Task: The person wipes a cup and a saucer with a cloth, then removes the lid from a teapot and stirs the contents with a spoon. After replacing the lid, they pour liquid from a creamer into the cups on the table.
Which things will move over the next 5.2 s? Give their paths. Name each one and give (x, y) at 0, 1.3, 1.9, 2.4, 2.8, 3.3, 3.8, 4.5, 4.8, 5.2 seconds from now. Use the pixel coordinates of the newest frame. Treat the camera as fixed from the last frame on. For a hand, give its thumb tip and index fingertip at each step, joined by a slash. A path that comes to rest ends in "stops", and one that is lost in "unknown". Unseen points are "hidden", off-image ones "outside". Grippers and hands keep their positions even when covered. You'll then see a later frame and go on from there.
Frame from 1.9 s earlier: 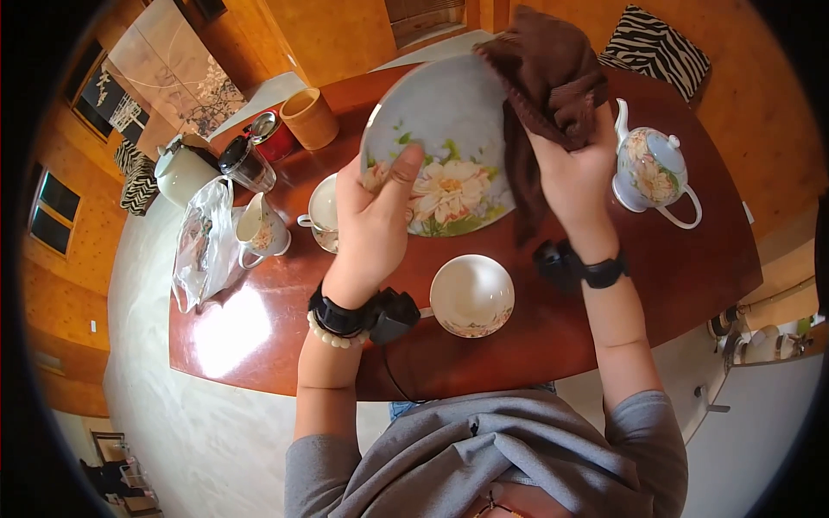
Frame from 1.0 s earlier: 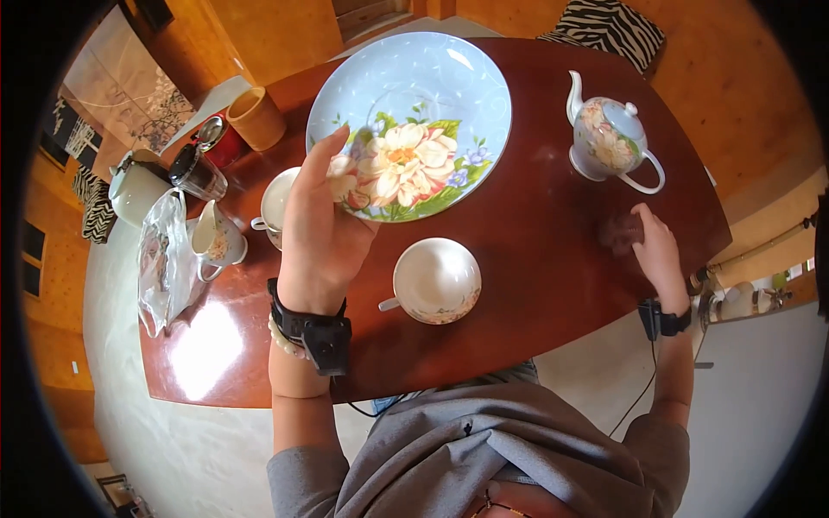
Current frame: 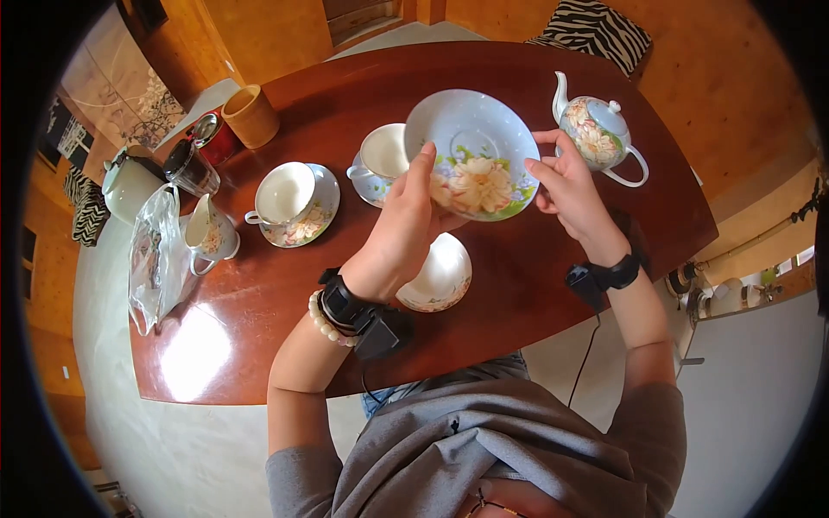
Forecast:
blue floral saucer: (471, 155) (497, 155) stops
floral teacup: (438, 273) (427, 271) (511, 134) (501, 140) stops
floral teapot: (593, 133) (593, 133) (593, 133) (593, 133) (593, 133) (591, 136) (618, 110) (179, 331) (183, 350) (185, 352)
blue teapot lid: (609, 117) (609, 117) (609, 117) (609, 117) (609, 117) (608, 115) (662, 69) (163, 311) (171, 335) (178, 340)
left hand: (432, 146)/(461, 154) (383, 284)/(391, 296) (476, 140)/(485, 148) (469, 139)/(476, 146) (493, 141)/(466, 142) (508, 172)/(513, 188) (411, 269)/(422, 287) (142, 393)/(154, 344) (154, 400)/(164, 352) (163, 380)/(167, 349)
right hand: (526, 162)/(531, 146) (529, 157)/(538, 152) (629, 189)/(628, 173) (646, 206)/(644, 188) (643, 156)/(635, 161) (635, 140)/(636, 158) (709, 134)/(705, 154) (181, 308)/(206, 327) (183, 335)/(206, 349) (194, 342)/(218, 357)

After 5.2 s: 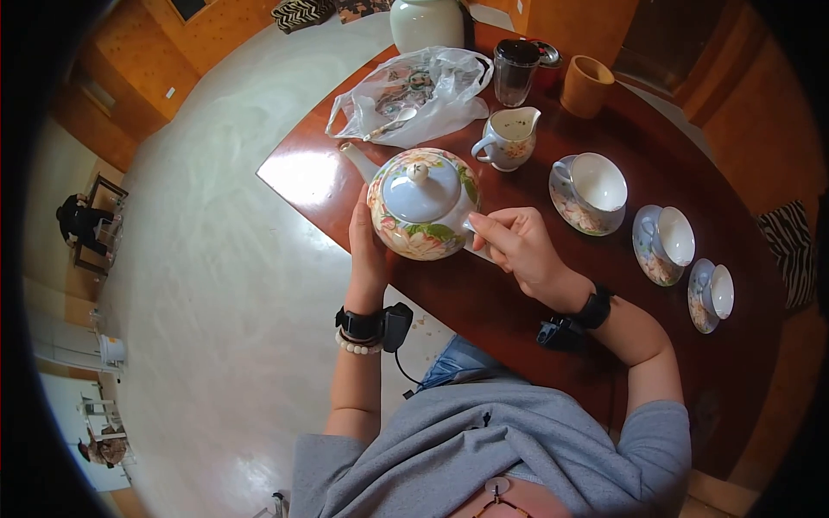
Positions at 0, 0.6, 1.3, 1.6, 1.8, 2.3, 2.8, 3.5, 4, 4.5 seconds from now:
blue teapot lid: (420, 188) (415, 187) (512, 94) (546, 113) (554, 127) (546, 147) (578, 142) (588, 143) (575, 149) (570, 157)
metal spoon: (391, 124) (391, 124) (391, 124) (391, 124) (388, 123) (380, 92) (354, 155) (350, 103) (387, 120) (355, 87)
left hand: (358, 200)/(384, 178) (361, 203)/(385, 179) (329, 130)/(329, 138) (369, 132)/(362, 151) (368, 132)/(365, 145) (344, 112)/(348, 119) (289, 204)/(286, 224) (310, 134)/(311, 148) (365, 127)/(364, 136) (317, 124)/(318, 133)
right hand: (475, 218)/(480, 251) (411, 184)/(427, 158) (545, 73)/(545, 88) (589, 90)/(590, 108) (600, 100)/(602, 118) (592, 122)/(600, 135) (631, 118)/(631, 137) (642, 120)/(639, 139) (625, 121)/(628, 137) (621, 128)/(624, 143)

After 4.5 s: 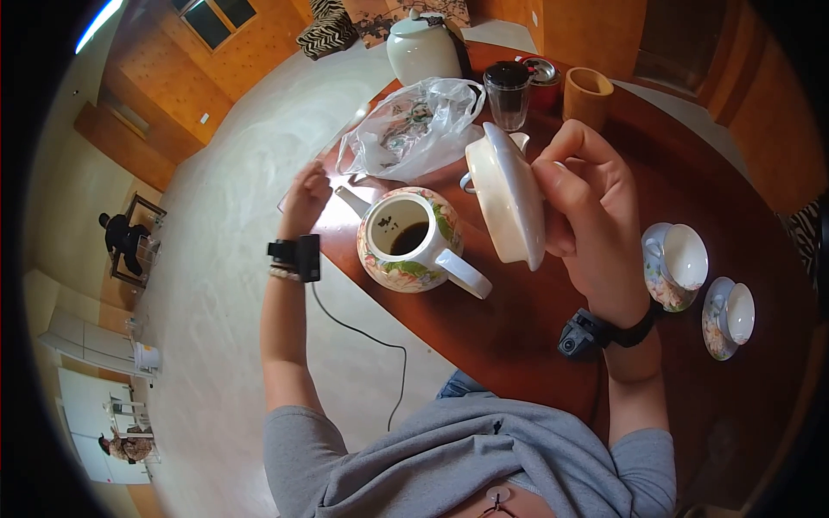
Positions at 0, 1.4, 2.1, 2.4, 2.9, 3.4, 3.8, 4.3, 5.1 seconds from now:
floral teapot: (409, 240) (409, 240) (409, 240) (409, 240) (409, 240) (408, 243) (409, 243) (415, 238) (534, 184)
blue teapot lid: (508, 197) (503, 210) (509, 204) (480, 199) (385, 203) (372, 226) (379, 233) (388, 228) (521, 146)
metal spoon: (345, 132) (333, 152) (382, 157) (387, 158) stops
left hand: (317, 168)/(319, 175) (308, 184)/(312, 196) (360, 166)/(364, 176) (361, 172)/(372, 182) (344, 274)/(333, 222) (408, 286)/(347, 231) (410, 286)/(348, 230) (382, 278)/(359, 230) (361, 214)/(446, 178)
right hand: (539, 164)/(550, 179) (536, 177)/(542, 196) (539, 171)/(552, 185) (503, 169)/(517, 182) (385, 199)/(405, 185) (368, 225)/(382, 204) (374, 230)/(387, 210) (419, 213)/(430, 212) (637, 223)/(631, 247)

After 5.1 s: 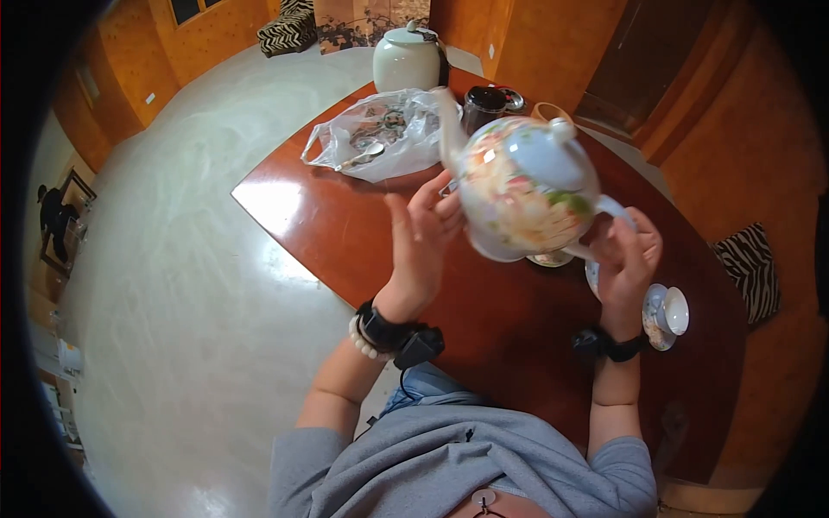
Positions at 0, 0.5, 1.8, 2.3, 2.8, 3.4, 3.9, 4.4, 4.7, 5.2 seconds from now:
floral teapot: (526, 189) (581, 188) (574, 203) (584, 197) (581, 199) (575, 202) (575, 201) (572, 200) (572, 198) (735, 249)
blue teapot lid: (549, 153) (595, 150) (574, 156) (579, 148) (568, 152) (559, 154) (560, 152) (556, 152) (564, 149) (777, 221)
left hand: (388, 190)/(456, 174) (491, 172)/(520, 178) (494, 188)/(525, 203) (519, 219)/(531, 229) (531, 286)/(522, 301) (541, 286)/(521, 303) (543, 286)/(522, 303) (542, 285)/(522, 301) (542, 287)/(523, 302) (547, 287)/(532, 299)
right hand: (621, 217)/(616, 234) (650, 186)/(648, 191) (633, 174)/(634, 183) (646, 166)/(648, 179) (640, 162)/(641, 173) (629, 157)/(632, 166) (629, 157)/(633, 165) (624, 156)/(629, 165) (636, 165)/(638, 179) (791, 308)/(774, 320)

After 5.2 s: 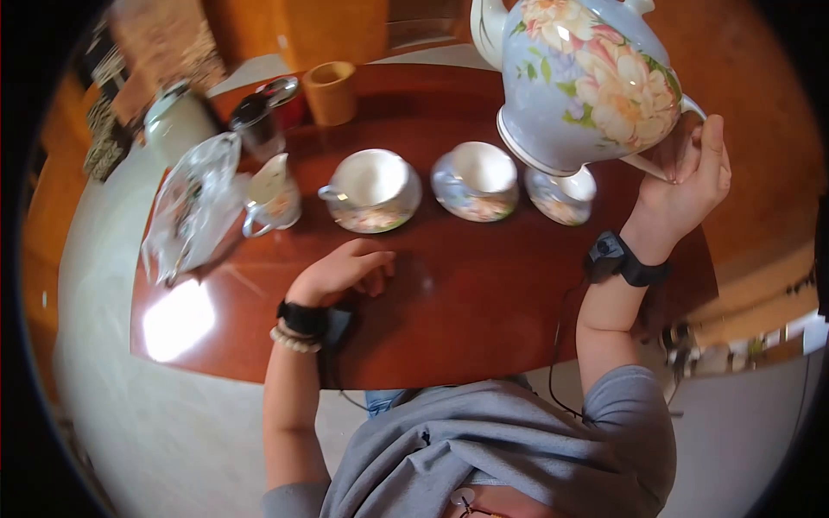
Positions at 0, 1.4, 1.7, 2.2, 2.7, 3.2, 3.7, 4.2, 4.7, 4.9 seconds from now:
floral teapot: (587, 84) (642, 182) (640, 183) (639, 183) (639, 189) stops
blue teapot lid: (627, 16) (658, 159) (655, 160) (655, 161) (657, 171) (657, 178) stops
left hand: (392, 255)/(388, 275) (401, 262)/(399, 264) (403, 261)/(399, 262) (405, 258)/(402, 259) (405, 264)/(400, 264) (402, 274)/(401, 270) (397, 274)/(399, 273) (328, 236)/(338, 234) (253, 213)/(233, 207) (248, 212)/(242, 217)
right hand: (717, 119)/(698, 146) (680, 188)/(677, 195) (677, 188)/(674, 195) (677, 191)/(672, 198) (673, 203)/(668, 213) (670, 212)/(668, 228) (669, 216)/(664, 230) (696, 222)/(699, 218) (571, 190)/(571, 211) (561, 200)/(563, 219)

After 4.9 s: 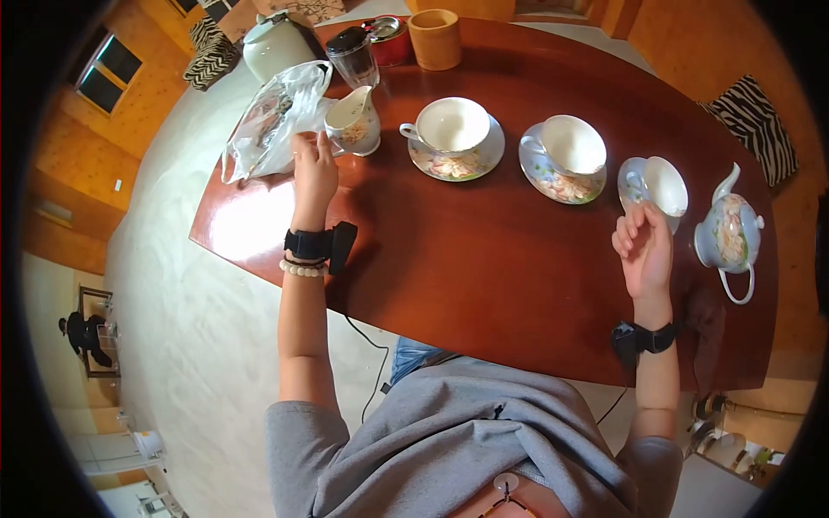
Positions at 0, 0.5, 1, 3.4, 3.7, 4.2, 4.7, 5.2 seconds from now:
floral creamer jug: (352, 126) (356, 124) (355, 103) (393, 128) (402, 143) (499, 121) (548, 150) (532, 141)
left hand: (324, 134)/(319, 138) (325, 133)/(331, 156) (307, 119)/(308, 144) (355, 95)/(341, 118) (369, 109)/(359, 131) (442, 102)/(430, 129) (527, 119)/(511, 137) (497, 95)/(496, 129)
right hand: (647, 205)/(644, 228) (619, 238)/(626, 261) (617, 239)/(622, 264) unknown

